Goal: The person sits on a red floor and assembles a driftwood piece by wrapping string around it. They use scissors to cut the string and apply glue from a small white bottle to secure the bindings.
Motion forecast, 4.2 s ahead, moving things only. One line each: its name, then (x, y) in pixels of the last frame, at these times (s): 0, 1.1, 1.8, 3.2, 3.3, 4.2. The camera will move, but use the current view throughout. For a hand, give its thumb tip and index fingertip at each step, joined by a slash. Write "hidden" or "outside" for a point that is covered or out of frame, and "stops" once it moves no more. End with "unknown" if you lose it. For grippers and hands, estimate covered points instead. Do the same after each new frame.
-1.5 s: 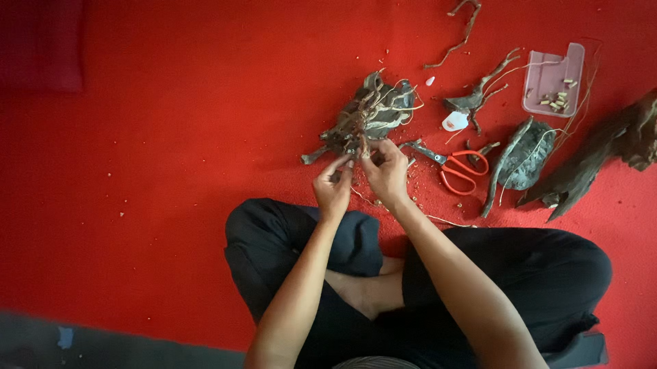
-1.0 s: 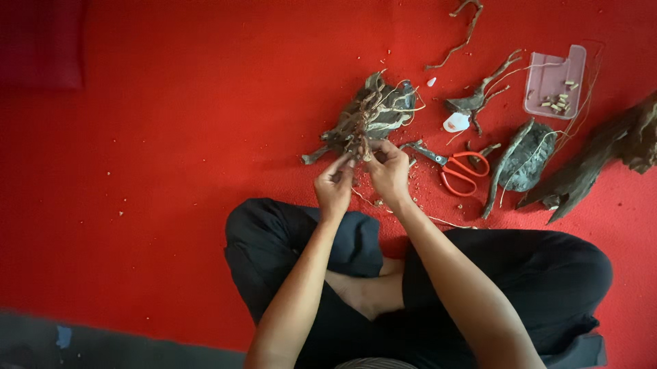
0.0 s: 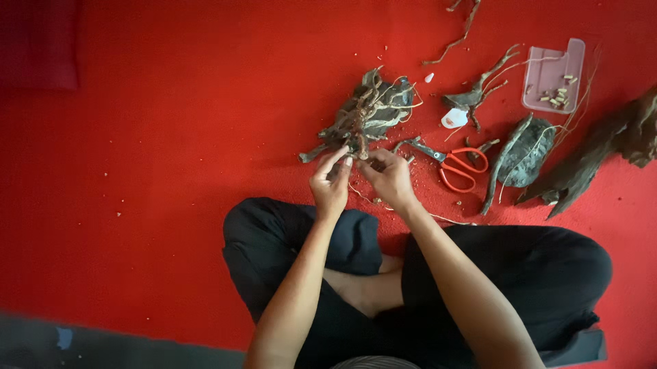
left hand: (347, 158)/(345, 146) (352, 160)/(352, 152) (348, 159)/(349, 151) (354, 164)/(356, 162) (354, 163)/(356, 161) (348, 158)/(350, 155)
right hand: (358, 163)/(361, 159) (363, 163)/(364, 159) (369, 149)/(366, 147) (356, 157)/(358, 154) (357, 157)/(358, 156) (353, 150)/(357, 151)

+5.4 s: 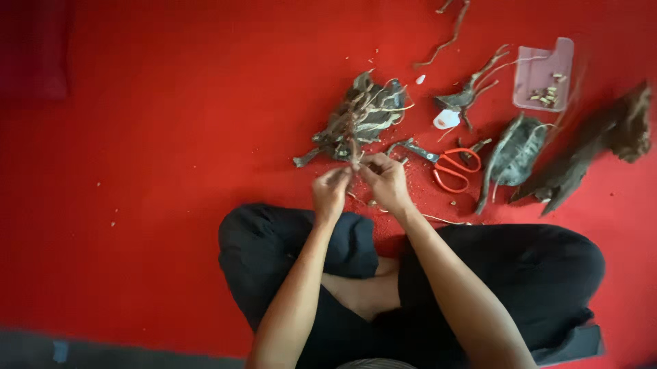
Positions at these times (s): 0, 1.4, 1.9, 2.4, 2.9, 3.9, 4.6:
small dark twig: (463, 151) hidden (436, 143) (369, 158) (356, 161) (357, 160) (377, 154)
right hand: (355, 168)/(356, 163) (450, 148)/(462, 146) (443, 136)/(441, 133) (373, 158)/(370, 154) (356, 147)/(351, 145) (361, 151)/(354, 150) (376, 155)/(374, 155)

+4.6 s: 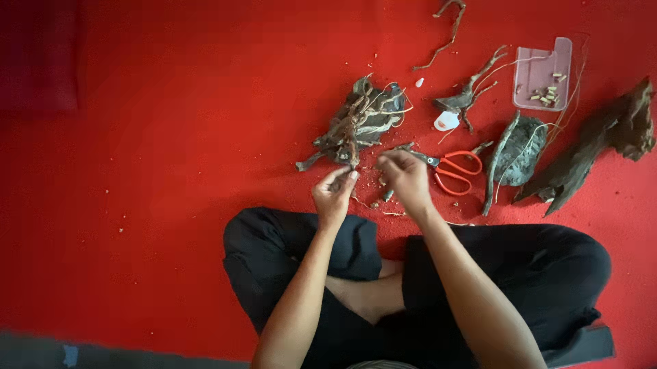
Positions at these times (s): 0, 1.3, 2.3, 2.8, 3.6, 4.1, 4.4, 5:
small dark twig: (380, 157) (421, 140) (424, 143) stops
thin wavy root strand: (395, 214) (395, 214) (395, 214) (417, 217) (428, 223) (411, 210) stops
left hand: (356, 174)/(351, 168) (351, 146)/(335, 131) (354, 145)/(344, 132) (351, 150)/(340, 131) (349, 180)/(349, 174) (355, 160)/(352, 159) (352, 155)/(350, 153) (353, 158)/(348, 158)
right hand: (379, 158)/(377, 158) (423, 148)/(423, 145) (423, 154)/(426, 152) (358, 212)/(364, 192) (361, 200)/(360, 198) (355, 180)/(355, 180) stops

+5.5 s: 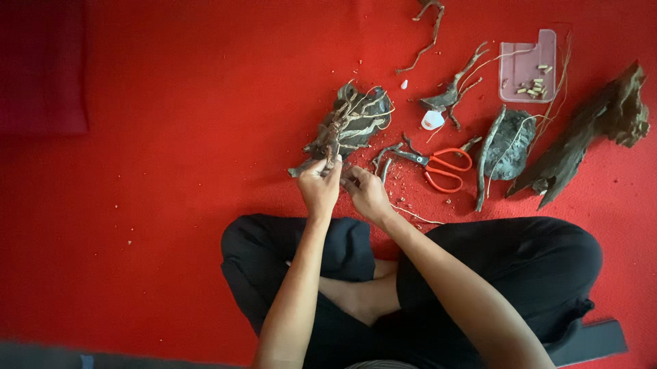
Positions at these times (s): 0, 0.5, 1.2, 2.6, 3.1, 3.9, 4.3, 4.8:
thin wavy root strand: (393, 206) (395, 208) (403, 208) (403, 209) (402, 208) (345, 186) (339, 180) (351, 216)
left hand: (338, 159)/(335, 159) (339, 159)/(335, 158) (339, 161)/(338, 161) (339, 159)/(342, 164) (337, 161)/(340, 162) (308, 163)/(309, 164) (241, 173)/(245, 173) (310, 189)/(314, 188)
right hand: (343, 182)/(342, 180) (342, 184)/(342, 182) (350, 183)/(348, 181) (351, 182)/(349, 184) (349, 185)/(348, 185) (353, 194)/(351, 194) (386, 191)/(379, 190) (432, 178)/(432, 179)

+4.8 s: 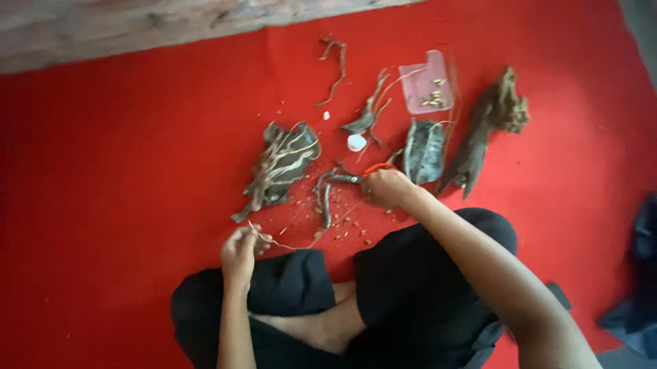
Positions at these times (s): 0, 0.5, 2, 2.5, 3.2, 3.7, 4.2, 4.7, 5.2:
thin wavy root strand: (303, 247) (335, 240) (337, 240) (342, 238) (349, 227) stops
thin curved root strand: (426, 147) (426, 147) (401, 132) (407, 125) (343, 154) (326, 171) (325, 173) (329, 174) (383, 155)
long curved gray stick: (408, 152) (408, 152) (393, 153) (390, 149) (401, 169) stops
left hand: (254, 231)/(259, 229) (281, 236)/(286, 234) (277, 234)/(282, 233) (278, 233)/(282, 232) (283, 218)/(291, 216) (299, 223)/(304, 229) (297, 224)/(297, 227) (302, 230)/(303, 235) (303, 229)/(309, 229)
right hand: (368, 195)/(369, 195) (368, 168)/(366, 171) (402, 155)/(404, 156) (395, 151)/(400, 151) (352, 139)/(350, 142) (337, 147)/(341, 151) (335, 156)/(335, 160) (336, 158)/(334, 160) (376, 124)/(366, 128)

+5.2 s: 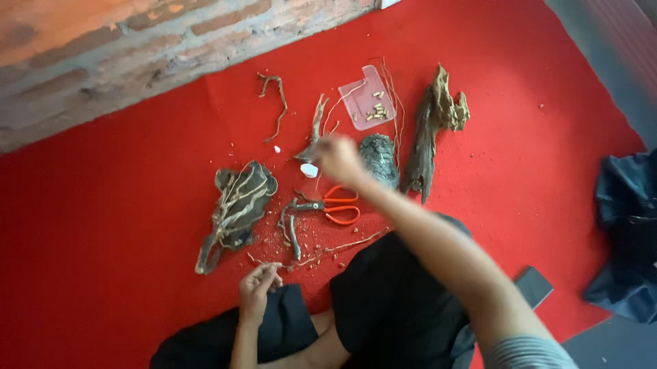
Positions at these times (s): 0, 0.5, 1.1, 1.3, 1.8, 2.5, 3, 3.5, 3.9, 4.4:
red-handled scissors: (331, 206) (331, 206) (331, 206) (331, 206) (331, 206) (331, 206) (327, 202) (330, 222) (318, 266) (308, 270)
thin curved root strand: (333, 179) (376, 153) stops
long thin root strand: (398, 108) (396, 103) (419, 76) (428, 58) (340, 98) (294, 176) (299, 181) (296, 183) (292, 188) (293, 193)
left hand: (272, 267)/(280, 265) (274, 266)/(280, 262) (274, 267)/(281, 263) (274, 267)/(281, 264) (271, 260)/(275, 254) (268, 257)/(274, 251) (268, 261)/(275, 257) (263, 264)/(270, 258) (267, 261)/(273, 257) (272, 263)/(278, 262)
right hand: (320, 152)/(312, 156) (396, 115)/(401, 118) (419, 81)/(414, 81) (431, 49)/(430, 52) (341, 99)/(339, 99) (310, 160)/(304, 165) (329, 209)/(332, 188) (335, 234)/(344, 206) (306, 274)/(317, 265) (299, 279)/(306, 275)

